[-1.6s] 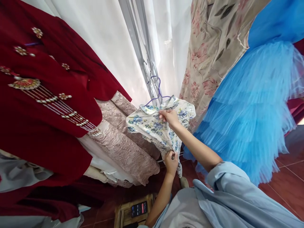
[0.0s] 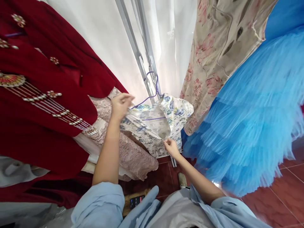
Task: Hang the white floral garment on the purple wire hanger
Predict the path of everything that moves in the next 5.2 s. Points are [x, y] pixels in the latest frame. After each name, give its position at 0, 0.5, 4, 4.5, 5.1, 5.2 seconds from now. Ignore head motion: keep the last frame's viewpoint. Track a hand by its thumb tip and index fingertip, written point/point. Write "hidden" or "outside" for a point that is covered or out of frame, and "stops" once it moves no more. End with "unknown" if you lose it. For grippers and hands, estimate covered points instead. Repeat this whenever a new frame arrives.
white floral garment: [161, 125] [170, 139] [161, 133] stops
right hand: [163, 141]/[165, 145] [151, 148]/[151, 141] [165, 144]/[167, 146] [164, 146]/[164, 146] [163, 146]/[168, 149] [163, 147]/[167, 150]

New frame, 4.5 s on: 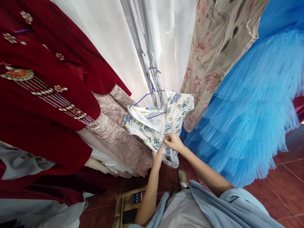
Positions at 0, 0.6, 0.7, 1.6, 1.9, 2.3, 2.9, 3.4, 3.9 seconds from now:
white floral garment: [161, 125] [161, 126] [161, 126] [162, 125] [165, 123] [166, 116] [162, 136] [175, 139] [161, 136]
left hand: [162, 147]/[158, 141] [166, 144]/[160, 138] [166, 145]/[161, 138] [137, 135]/[126, 132] [155, 94]/[156, 95] [163, 93]/[159, 96] [132, 117]/[137, 121] [168, 141]/[169, 142] [136, 140]/[139, 140]
right hand: [165, 141]/[165, 141] [164, 140]/[169, 143] [164, 141]/[168, 144] [153, 91]/[155, 99] [156, 99]/[159, 105] [165, 128]/[167, 132] [149, 144]/[150, 135] [176, 116]/[176, 119] [166, 105]/[166, 109]

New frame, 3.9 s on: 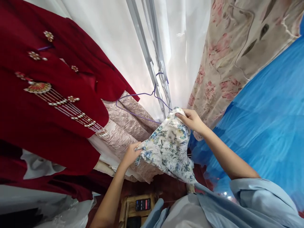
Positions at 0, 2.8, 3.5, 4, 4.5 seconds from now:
white floral garment: [169, 147] [140, 165] [164, 140] [169, 134] [168, 135]
purple wire hanger: [150, 103] hidden hidden [168, 109] [168, 109]
right hand: [175, 115]/[175, 118] [149, 160]/[149, 161] [180, 156]/[181, 151] [178, 159]/[178, 159] [180, 171]/[183, 176]

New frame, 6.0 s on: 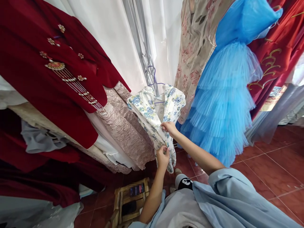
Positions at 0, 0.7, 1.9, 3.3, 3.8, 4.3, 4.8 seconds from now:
white floral garment: [159, 120] [158, 117] [161, 110] [161, 146] [176, 133] [166, 126] [169, 121]
left hand: [168, 148]/[168, 150] [173, 148]/[172, 150] [158, 89]/[158, 91] [165, 127]/[164, 131] [151, 139]/[152, 139] [145, 103]/[145, 106] [145, 103]/[145, 106]

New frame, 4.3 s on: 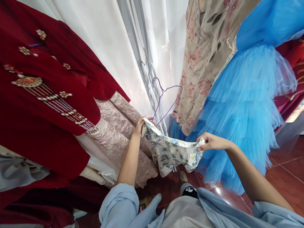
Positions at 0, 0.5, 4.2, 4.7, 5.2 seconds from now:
white floral garment: [173, 151] [176, 142] [162, 139] stops
right hand: [198, 151]/[201, 151] [199, 128]/[200, 129] [169, 157]/[171, 157] [168, 159]/[171, 164] [168, 160]/[172, 164]

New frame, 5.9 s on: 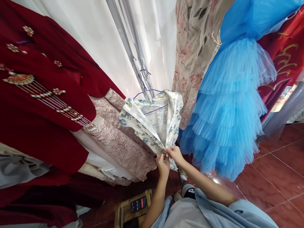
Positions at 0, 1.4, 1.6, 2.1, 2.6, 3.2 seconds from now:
white floral garment: [154, 125] [158, 122] [157, 123] [156, 119] [157, 137] [169, 151]
left hand: [167, 155]/[168, 158] [155, 98]/[154, 102] [158, 100]/[157, 104] [150, 86]/[149, 90] unknown
right hand: [163, 148]/[166, 155] [152, 103]/[156, 109] [155, 109]/[157, 113] [155, 117]/[159, 120] [158, 147]/[158, 144] [170, 124]/[169, 128]

